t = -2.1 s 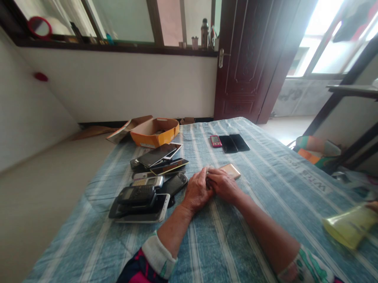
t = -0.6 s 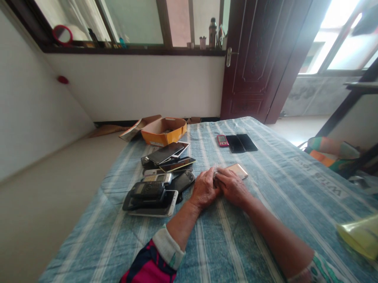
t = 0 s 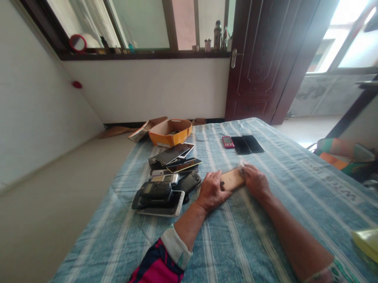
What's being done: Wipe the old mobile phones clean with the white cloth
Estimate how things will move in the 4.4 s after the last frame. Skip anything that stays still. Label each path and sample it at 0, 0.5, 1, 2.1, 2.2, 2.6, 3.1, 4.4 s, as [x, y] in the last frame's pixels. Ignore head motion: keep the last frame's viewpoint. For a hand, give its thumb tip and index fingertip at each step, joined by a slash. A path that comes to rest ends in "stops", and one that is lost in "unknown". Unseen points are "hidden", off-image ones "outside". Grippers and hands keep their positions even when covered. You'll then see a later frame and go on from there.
gold smartphone: [233, 179] [234, 177] [234, 171] [225, 166] [226, 164] [227, 168] [229, 173] [228, 174]
white cloth: [242, 169] [246, 165] [246, 158] [226, 156] [221, 160] [232, 157] [234, 163] [234, 159]
left hand: [229, 193]/[225, 174] [231, 191]/[225, 183] [228, 177]/[224, 183] [215, 165]/[218, 170] [214, 165]/[217, 171] [216, 167]/[217, 175] [219, 171]/[219, 180] [219, 171]/[220, 179]
right hand: [245, 172]/[238, 169] [251, 168]/[244, 165] [249, 165]/[243, 161] [226, 171]/[221, 160] [221, 176]/[215, 166] [227, 166]/[226, 160] [228, 175]/[228, 166] [229, 171]/[229, 163]

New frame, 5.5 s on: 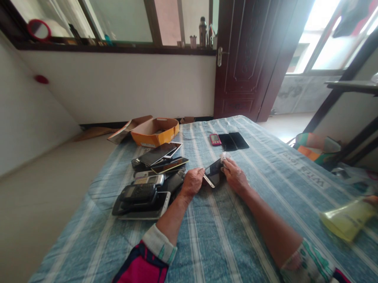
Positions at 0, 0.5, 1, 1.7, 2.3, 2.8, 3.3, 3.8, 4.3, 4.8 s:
white cloth: [224, 159] [221, 161] [210, 167] [207, 168] [214, 165] [223, 161] [216, 162] [224, 160] [224, 160] [218, 163]
left hand: [204, 169]/[204, 179] [204, 169]/[205, 177] [203, 169]/[206, 177] [203, 168]/[205, 176] [203, 168]/[205, 177] [204, 168]/[205, 178] [204, 169]/[205, 178] [204, 168]/[205, 177] [216, 186]/[206, 164] [213, 185]/[208, 173]
right hand: [224, 168]/[219, 161] [220, 170]/[216, 163] [212, 180]/[208, 173] [206, 185]/[204, 176] [213, 177]/[211, 170] [221, 169]/[219, 164] [216, 173]/[213, 168] [222, 168]/[220, 166] [222, 167]/[220, 163] [217, 172]/[214, 168]

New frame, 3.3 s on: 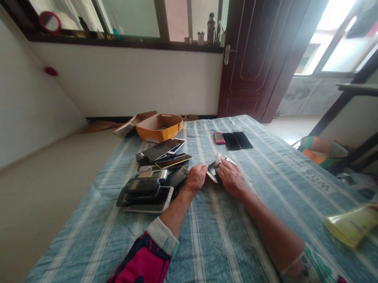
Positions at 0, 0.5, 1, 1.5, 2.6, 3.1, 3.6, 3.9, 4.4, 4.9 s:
white cloth: [219, 160] [228, 159] [227, 159] [221, 161] [209, 167] [208, 169] [217, 164] [208, 170] [218, 165] [219, 165]
left hand: [207, 166]/[208, 175] [207, 165]/[207, 174] [218, 184]/[209, 161] [215, 183]/[210, 170] [213, 181]/[210, 164] [212, 180]/[211, 163] [213, 182]/[210, 163] stops
right hand: [218, 171]/[216, 166] [225, 166]/[222, 164] [225, 165]/[223, 161] [219, 170]/[217, 166] [213, 175]/[208, 173] [213, 177]/[207, 174] [219, 171]/[215, 167] [212, 178]/[206, 175] [220, 173]/[216, 168] [222, 176]/[216, 174]

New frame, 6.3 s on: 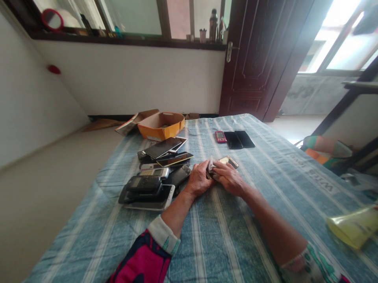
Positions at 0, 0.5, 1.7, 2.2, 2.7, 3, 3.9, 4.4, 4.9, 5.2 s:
white cloth: [211, 167] [217, 172] [210, 172] [222, 165] [218, 166] [211, 170] [213, 168] [210, 169] [210, 168] [215, 167]
left hand: [215, 179]/[214, 164] [216, 181]/[216, 168] [215, 179]/[213, 173] [215, 182]/[212, 165] [214, 182]/[210, 161] [215, 181]/[210, 161] [215, 181]/[212, 165] [214, 180]/[213, 165] [215, 180]/[213, 162] [217, 179]/[213, 166]
right hand: [219, 177]/[210, 172] [222, 177]/[216, 172] [213, 175]/[206, 176] [226, 168]/[219, 169] [222, 169]/[214, 167] [219, 175]/[209, 173] [220, 172]/[210, 170] [217, 175]/[206, 175] [217, 174]/[206, 172] [222, 171]/[213, 168]

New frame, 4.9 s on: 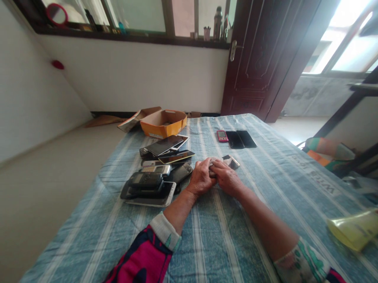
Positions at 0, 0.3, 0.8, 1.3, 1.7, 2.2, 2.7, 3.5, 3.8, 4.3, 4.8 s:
white cloth: [211, 167] [216, 165] [215, 162] [215, 163] [229, 155] [226, 158] [227, 162] [225, 163] [213, 169] [226, 164] [236, 161]
left hand: [215, 178]/[214, 161] [217, 178]/[214, 164] [214, 176]/[212, 157] [212, 174]/[215, 155] [212, 172]/[220, 155] [213, 171]/[221, 155] [212, 172]/[221, 156] [212, 170]/[213, 161] [211, 165]/[215, 166] stops
right hand: [218, 173]/[207, 170] [223, 170]/[214, 167] [219, 167]/[211, 165] [219, 170]/[210, 165] [232, 161]/[225, 155] [228, 160]/[222, 158] [229, 163]/[226, 163] [230, 164]/[223, 164] [217, 168]/[213, 170] [232, 166]/[224, 163] [239, 163]/[233, 160]

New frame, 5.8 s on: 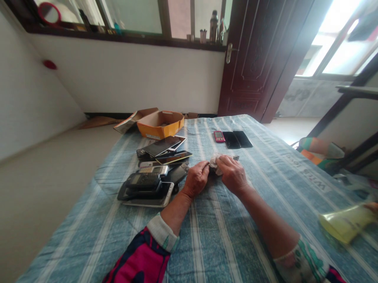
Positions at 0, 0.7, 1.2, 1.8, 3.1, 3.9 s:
gold smartphone: [222, 166] [220, 166] [221, 166] [216, 163] [212, 162] [212, 158]
white cloth: [216, 164] [236, 158] [240, 160] [225, 152] [219, 148] [220, 163]
left hand: [208, 166]/[212, 165] [208, 167]/[212, 165] [206, 166]/[210, 164] [208, 164]/[212, 162] [205, 161]/[209, 157] [206, 161]/[210, 158]
right hand: [220, 166]/[214, 162] [234, 160]/[232, 154] [235, 162]/[236, 159] [227, 151]/[224, 152] [223, 150]/[215, 152] [219, 160]/[217, 161]

